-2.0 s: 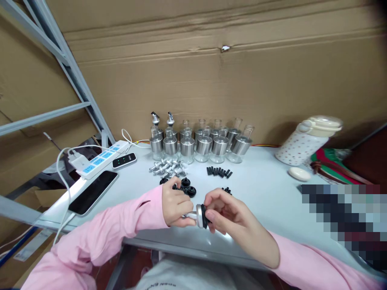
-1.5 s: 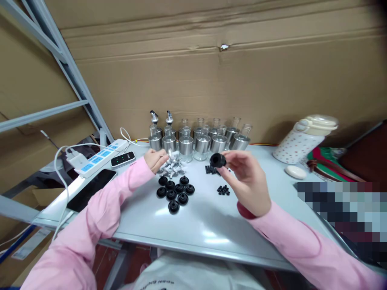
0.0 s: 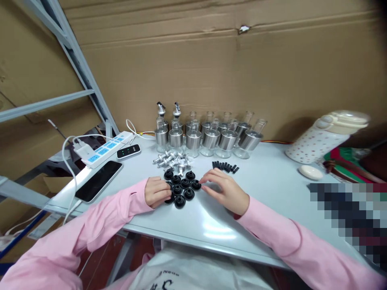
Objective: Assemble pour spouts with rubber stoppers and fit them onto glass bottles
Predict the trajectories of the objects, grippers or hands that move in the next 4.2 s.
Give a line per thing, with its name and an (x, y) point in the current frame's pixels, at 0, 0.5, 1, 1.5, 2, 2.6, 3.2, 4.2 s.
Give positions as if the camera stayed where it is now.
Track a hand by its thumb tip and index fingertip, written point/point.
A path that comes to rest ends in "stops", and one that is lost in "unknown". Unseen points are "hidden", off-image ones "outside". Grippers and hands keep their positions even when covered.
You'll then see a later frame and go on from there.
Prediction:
glass bottle with steel sleeve: (177, 125) (177, 125) (177, 125) (177, 125) (177, 125) (177, 126) (189, 71) (204, 202)
silver pour spout: (177, 110) (177, 110) (177, 110) (177, 110) (177, 110) (176, 113) (224, 34) (204, 156)
black spout lever cap: (177, 105) (177, 105) (177, 105) (177, 105) (177, 105) (177, 104) (246, 7) (206, 145)
black rubber stopper: hidden hidden hidden hidden hidden hidden (215, 45) (202, 167)
left hand: (171, 198)/(173, 198) (169, 200)/(169, 195) (169, 212)/(174, 171) (182, 219)/(191, 192) (211, 258)/(230, 237) (212, 260)/(227, 226) (216, 272)/(228, 225) (216, 233)/(211, 215)
right hand: (204, 185)/(201, 186) (205, 188)/(199, 181) (195, 204)/(193, 172) (192, 201)/(191, 171) (215, 150)/(211, 128) (172, 108)/(178, 108) outside/(215, 22) (202, 161)/(195, 156)

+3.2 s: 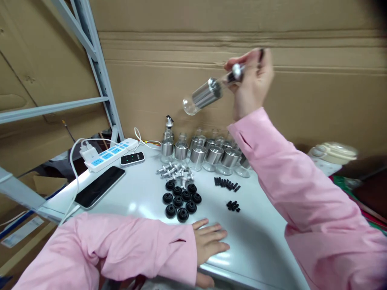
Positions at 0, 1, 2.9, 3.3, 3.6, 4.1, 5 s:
glass bottle with steel sleeve: (206, 94) (211, 218) hidden (224, 192) (209, 101) (185, 130) (184, 139)
silver pour spout: (240, 71) (217, 173) (235, 192) (268, 164) (246, 80) (192, 111) (200, 126)
black spout lever cap: (261, 56) (220, 162) (224, 196) (247, 163) (235, 70) (187, 110) (193, 121)
black rubber stopper: (230, 77) (214, 183) hidden hidden hidden hidden hidden
left hand: outside/(232, 246) (224, 253)/(216, 234) unknown
right hand: (254, 47)/(233, 61) (215, 177)/(207, 171) (221, 202)/(219, 199) (235, 166)/(237, 164) (224, 88)/(229, 84) (190, 115)/(187, 112) (192, 126)/(196, 128)

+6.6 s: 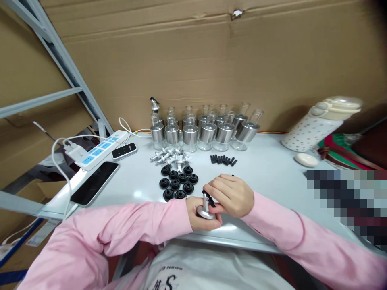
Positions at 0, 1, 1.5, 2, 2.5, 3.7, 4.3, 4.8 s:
silver pour spout: (205, 209) (209, 236) (201, 193) (201, 188) (203, 186) (214, 187) (202, 160) (172, 158)
black spout lever cap: (209, 198) (236, 155) (237, 164) stops
black rubber stopper: hidden hidden hidden (205, 192) (211, 188) (225, 190) (242, 154) (236, 162)
left hand: (220, 225)/(217, 226) (221, 261)/(217, 250) (209, 201)/(205, 199) (207, 192)/(205, 194) (206, 193)/(209, 194) (218, 178)/(196, 193) (203, 165)/(195, 163) (166, 160)/(168, 162)
right hand: (210, 212)/(203, 192) (239, 147)/(245, 160) (241, 157)/(243, 166) (233, 153)/(235, 163) (212, 193)/(216, 193) (223, 195)/(223, 190) (243, 154)/(238, 162) (240, 166)/(235, 161)

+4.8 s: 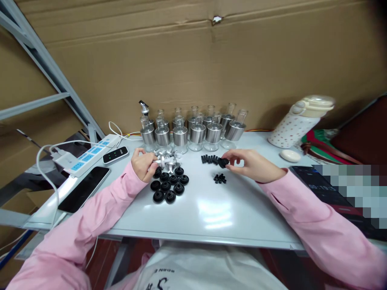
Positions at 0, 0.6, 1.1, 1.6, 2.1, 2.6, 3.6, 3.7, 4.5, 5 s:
silver pour spout: (161, 161) (165, 160) (186, 183) (187, 175) (185, 183) (157, 156) hidden hidden hidden hidden
black rubber stopper: (224, 162) (190, 189) (186, 191) stops
glass bottle with steel sleeve: (146, 122) (146, 122) (146, 122) (146, 122) (146, 122) (146, 122) (146, 122) (146, 122) (111, 102) (206, 231)
silver pour spout with black cap and stopper: (144, 108) (144, 108) (144, 108) (144, 108) (144, 108) (144, 108) (144, 108) (142, 107) (76, 46) (237, 217)
left hand: (155, 163)/(157, 165) (159, 163)/(162, 160) (179, 187)/(182, 178) (178, 185)/(183, 178) (175, 184)/(177, 181) (155, 156)/(155, 157) unknown
right hand: (227, 165)/(223, 161) (194, 190)/(188, 186) (192, 183)/(188, 180) (194, 178)/(195, 179) (192, 184)/(195, 185) (196, 182)/(191, 173) (203, 172)/(198, 172) (204, 171)/(199, 171) (217, 157)/(214, 156) (246, 200)/(210, 181)

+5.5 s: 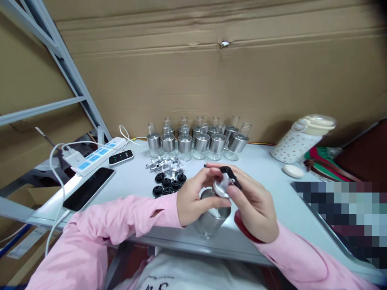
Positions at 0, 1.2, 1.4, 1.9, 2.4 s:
glass bottle with steel sleeve: (213, 211) (210, 207) (210, 206) (205, 204) (160, 141)
silver pour spout with black cap and stopper: (224, 184) (232, 174) (230, 162) (225, 147) (289, 108)
right hand: (230, 188)/(212, 173) (239, 165)/(212, 167) (241, 151)/(216, 160) (231, 139)/(209, 147) (307, 95)/(275, 109)

